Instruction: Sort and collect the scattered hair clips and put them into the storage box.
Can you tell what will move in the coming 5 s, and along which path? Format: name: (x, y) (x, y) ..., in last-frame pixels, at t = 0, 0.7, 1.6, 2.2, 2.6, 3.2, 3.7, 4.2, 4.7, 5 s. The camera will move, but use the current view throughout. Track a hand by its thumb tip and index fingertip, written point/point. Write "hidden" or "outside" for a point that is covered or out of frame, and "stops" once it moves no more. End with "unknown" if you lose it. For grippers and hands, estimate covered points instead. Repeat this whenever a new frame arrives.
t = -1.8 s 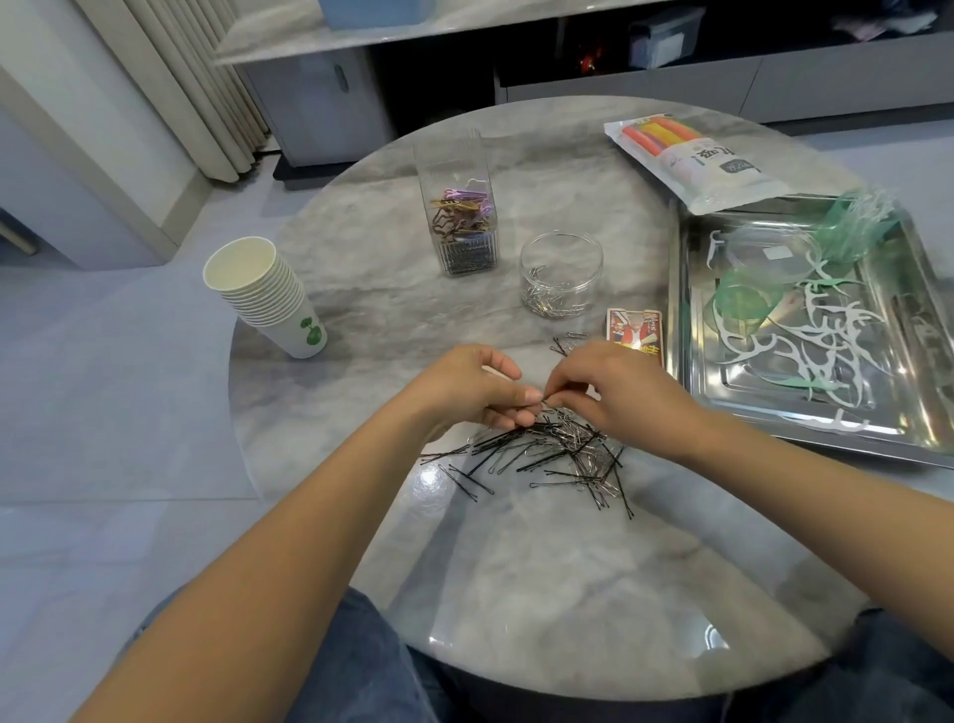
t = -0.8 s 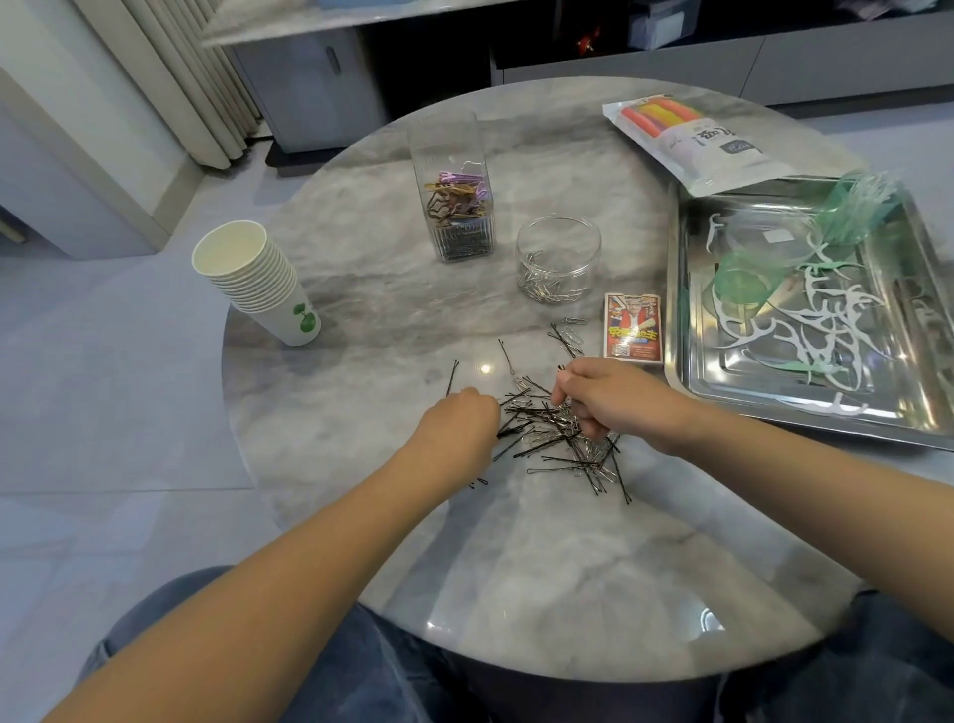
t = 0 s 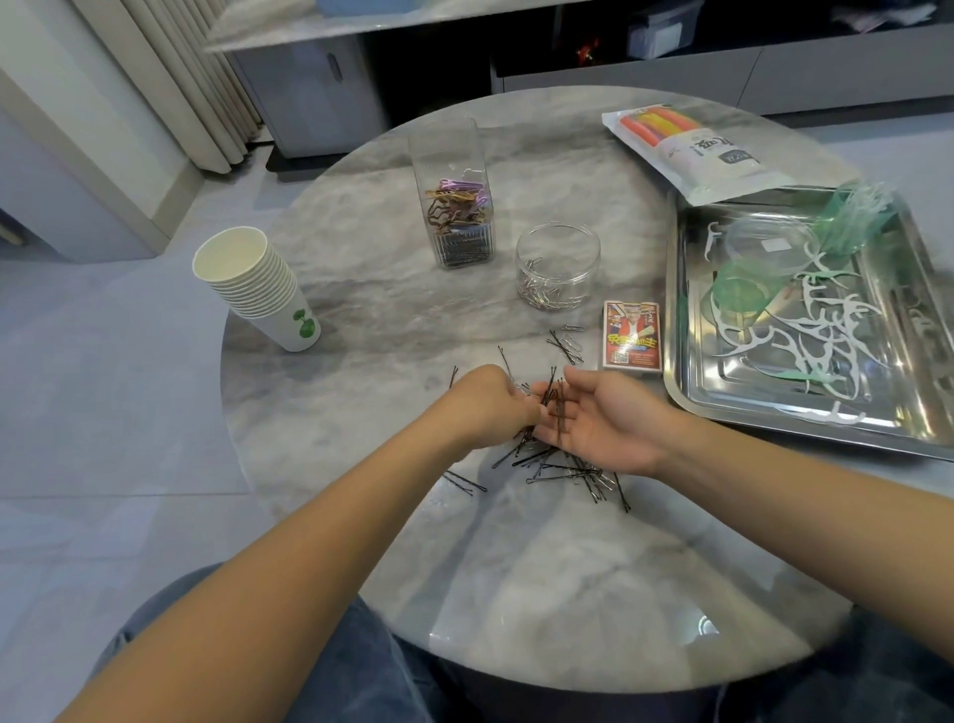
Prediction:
bunch of black bobby pins: (558, 405) (554, 406) (571, 414) (584, 408) (582, 412) (568, 411) (583, 400) (577, 404) (570, 407) (566, 404)
black bobby pin: (453, 377) (453, 377) (453, 377) (453, 377) (453, 377) (453, 377) (453, 378) (453, 379) (527, 364) (548, 398)
left hand: (544, 404)/(530, 417) (564, 467)/(560, 350) (515, 447)/(506, 427) (504, 422)/(490, 399) (475, 414)/(478, 414) (538, 403)/(537, 414) (498, 404)/(499, 415) (450, 391)/(433, 393) (504, 374)/(508, 387) (532, 382)/(530, 395)
right hand: (557, 368)/(531, 388) (552, 368)/(524, 384) (567, 363)/(541, 394) (579, 363)/(553, 388) (575, 367)/(551, 392) (537, 384)/(519, 388) (564, 372)/(563, 383) (553, 384)/(555, 386) (553, 380)/(539, 380) (554, 380)/(537, 378)

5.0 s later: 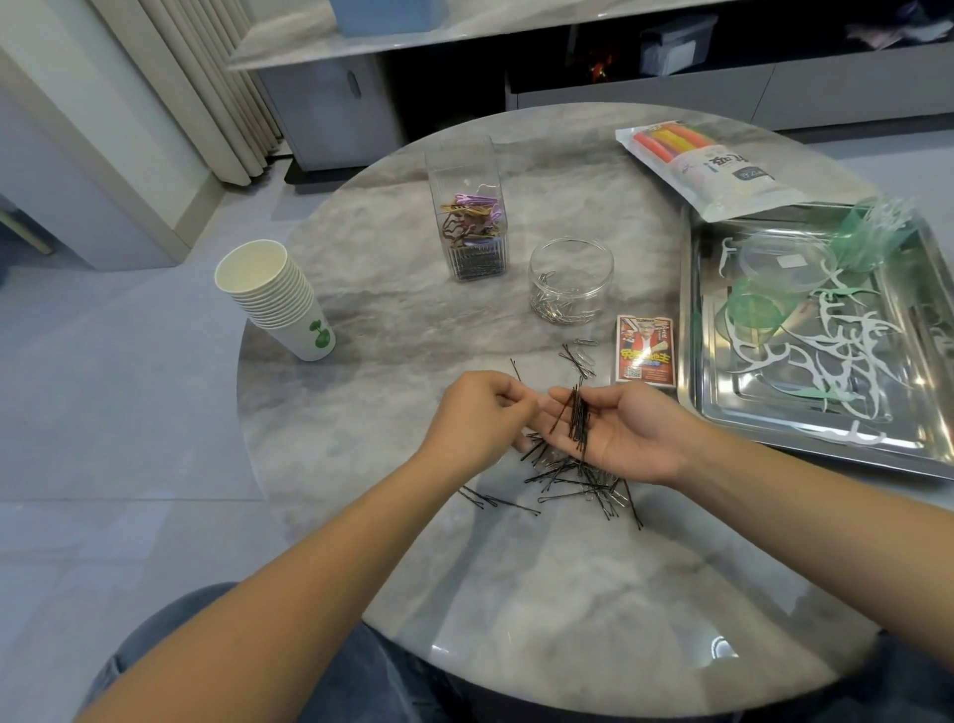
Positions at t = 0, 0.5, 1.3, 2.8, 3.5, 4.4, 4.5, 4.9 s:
bunch of black bobby pins: (578, 419) (571, 429) (574, 450) (586, 462) (617, 469) (625, 430) (629, 429) (636, 420)
left hand: (544, 396)/(542, 409) (450, 480)/(441, 427) (447, 471)/(449, 480) (558, 446)/(570, 439) (500, 488)/(508, 488) (504, 378)/(515, 373) (520, 382)/(529, 375) (563, 388)/(573, 372)
right hand: (566, 394)/(549, 392) (554, 402)/(535, 398) (555, 421)/(539, 423) (575, 429)/(546, 429) (594, 432)/(595, 432) (594, 401)/(583, 422) (597, 397)/(588, 418) (606, 386)/(598, 407)

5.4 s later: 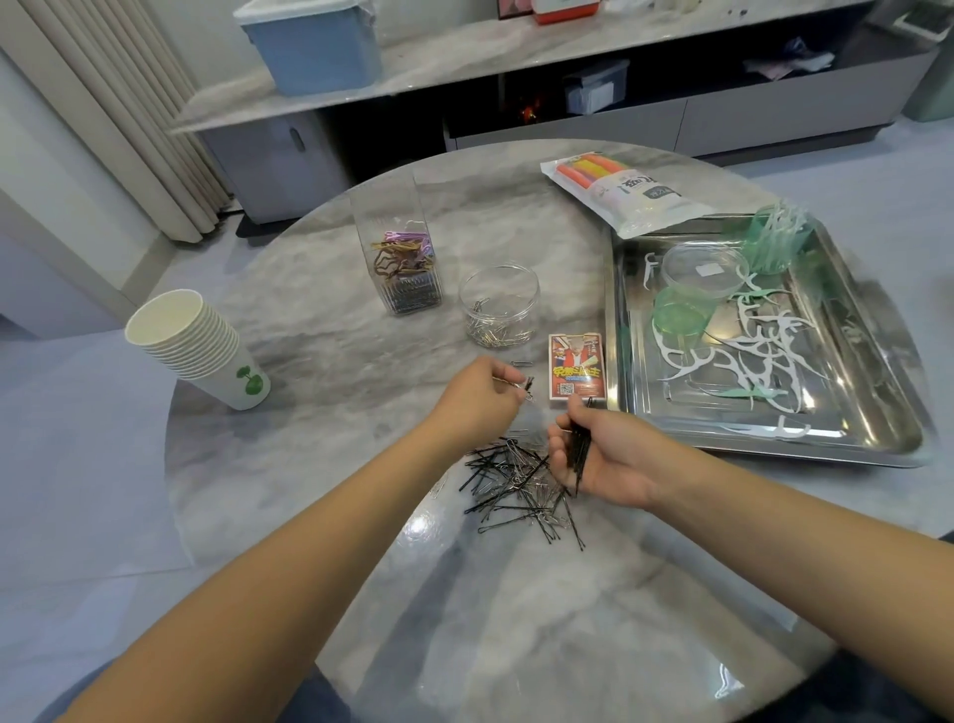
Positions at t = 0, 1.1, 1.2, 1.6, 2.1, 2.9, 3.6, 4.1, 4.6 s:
bunch of black bobby pins: (578, 449) (550, 435) (547, 433) (546, 436) (546, 435) (548, 439) (564, 441) (575, 444) (564, 414)
left hand: (519, 389)/(520, 377) (560, 484)/(567, 385) (557, 476)/(564, 387) (556, 490)/(567, 396) (562, 488)/(571, 389) (557, 472)/(565, 404) (496, 392)/(505, 389) (467, 400)/(478, 402) (515, 431)/(515, 413)
right hand: (564, 395)/(555, 419) (550, 372)/(509, 403) (550, 370)/(507, 404) (544, 373)/(495, 416) (543, 373)/(503, 415) (544, 382)/(499, 426) (545, 406)/(545, 416) (554, 405)/(554, 416) (529, 411)/(519, 424)

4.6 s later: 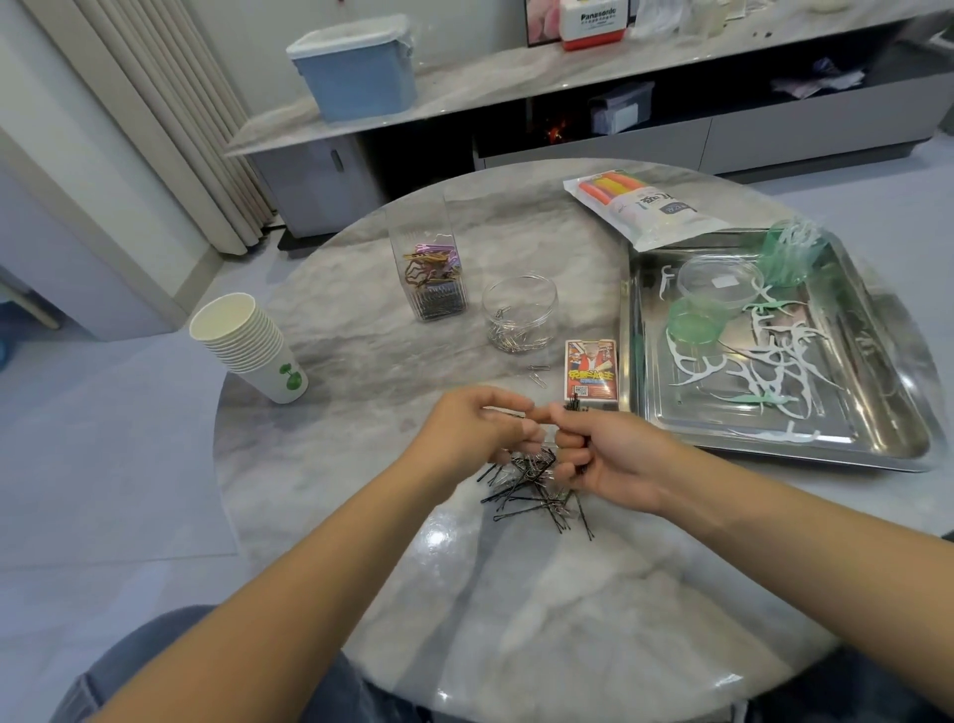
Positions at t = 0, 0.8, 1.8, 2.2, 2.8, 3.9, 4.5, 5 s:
bunch of black bobby pins: (575, 410) (575, 435) (590, 445) (585, 449) (585, 448) (578, 450) (553, 446) (556, 444)
left hand: (529, 424)/(530, 408) (482, 408)/(492, 412) (468, 457)/(474, 454) (448, 446)/(451, 449) (500, 460)/(496, 454) (473, 426)/(469, 444) (528, 428)/(533, 439) (517, 405)/(523, 413)
right hand: (543, 407)/(533, 417) (554, 422)/(541, 416) (577, 404)/(558, 421) (569, 412)/(550, 428) (569, 410)/(550, 427) (563, 413)/(544, 429) (549, 405)/(507, 424) (547, 403)/(519, 420)

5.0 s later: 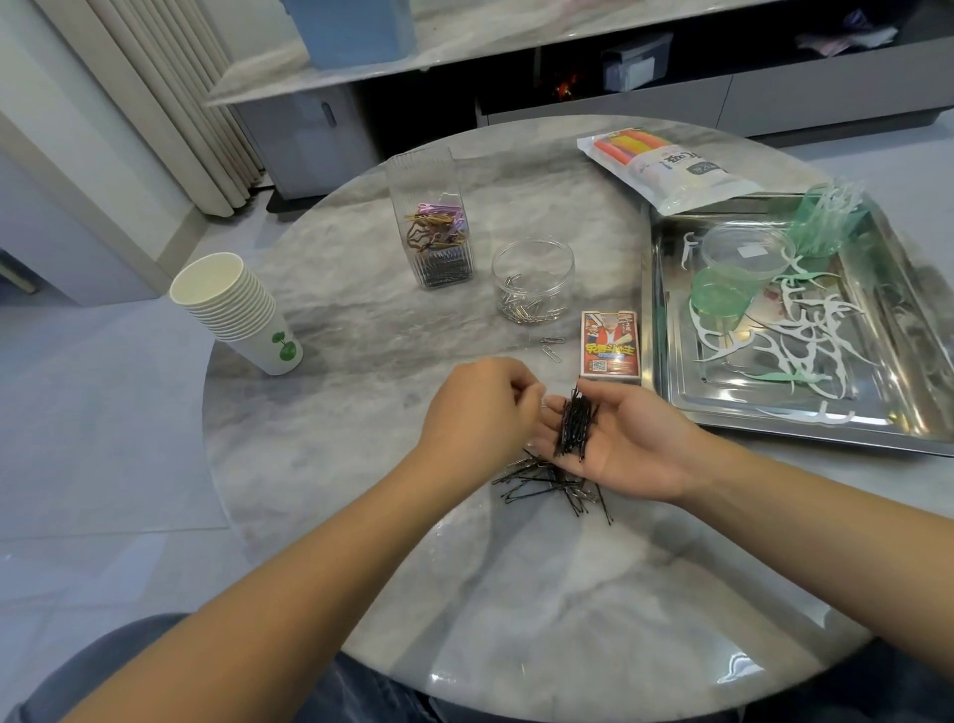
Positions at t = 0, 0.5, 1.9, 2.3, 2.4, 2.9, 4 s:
bunch of black bobby pins: (575, 423) (568, 428) (445, 238) (443, 266) stops
left hand: (536, 381)/(541, 390) (577, 483)/(581, 361) (423, 301)/(419, 291) (414, 287)/(415, 278) (417, 288)/(417, 279) (474, 339)/(479, 328) (491, 430)/(483, 422)
right hand: (567, 380)/(537, 398) (557, 378)/(519, 402) (445, 240)/(456, 254) (435, 227)/(432, 225) (438, 231)/(431, 231) (501, 310)/(502, 306) (556, 428)/(552, 411)

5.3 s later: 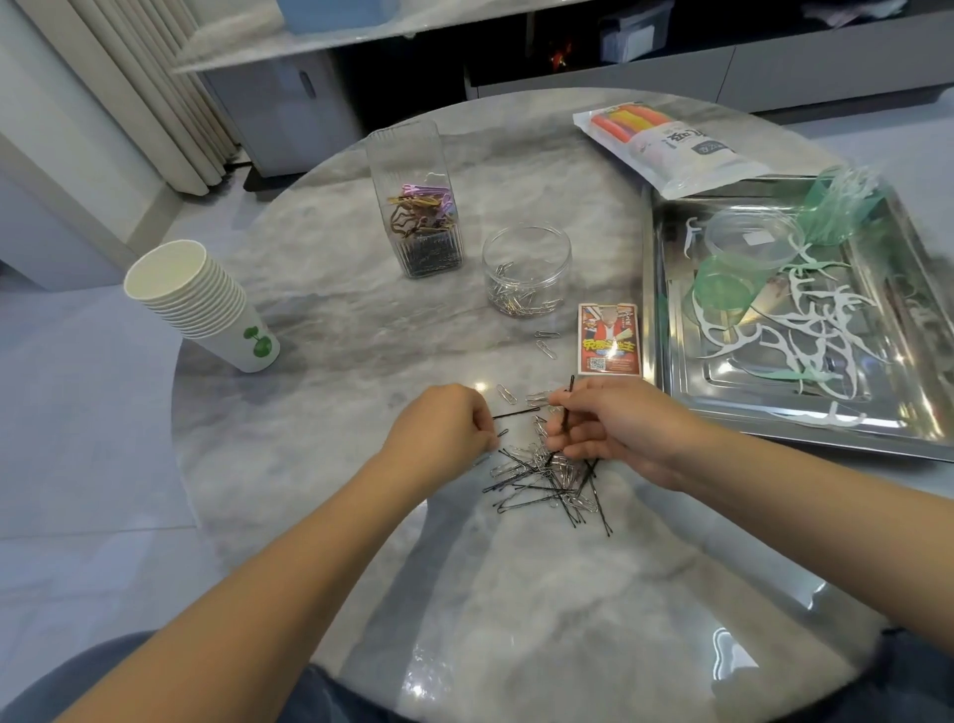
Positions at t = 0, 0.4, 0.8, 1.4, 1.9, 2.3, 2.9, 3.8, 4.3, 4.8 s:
bunch of black bobby pins: (566, 404) (569, 400) (582, 421) (565, 408) (604, 414) (599, 410) (590, 442) (591, 440) (590, 441) (573, 441)
left hand: (489, 432)/(491, 437) (504, 392)/(503, 388) (489, 419)/(494, 405) (551, 382)/(554, 381) (530, 451)/(527, 438) (512, 473)/(507, 472) (513, 434)/(509, 424) (512, 469)/(509, 463) (486, 452)/(477, 463) (528, 436)/(532, 447)
right hand: (554, 396)/(546, 405) (565, 404)/(550, 411) (572, 406)/(550, 407) (576, 379)/(533, 395) (594, 394)/(573, 400) (583, 402)/(591, 414) (566, 421)/(555, 427) (570, 408)/(552, 418) (567, 412)/(552, 422) (551, 413)/(534, 421)

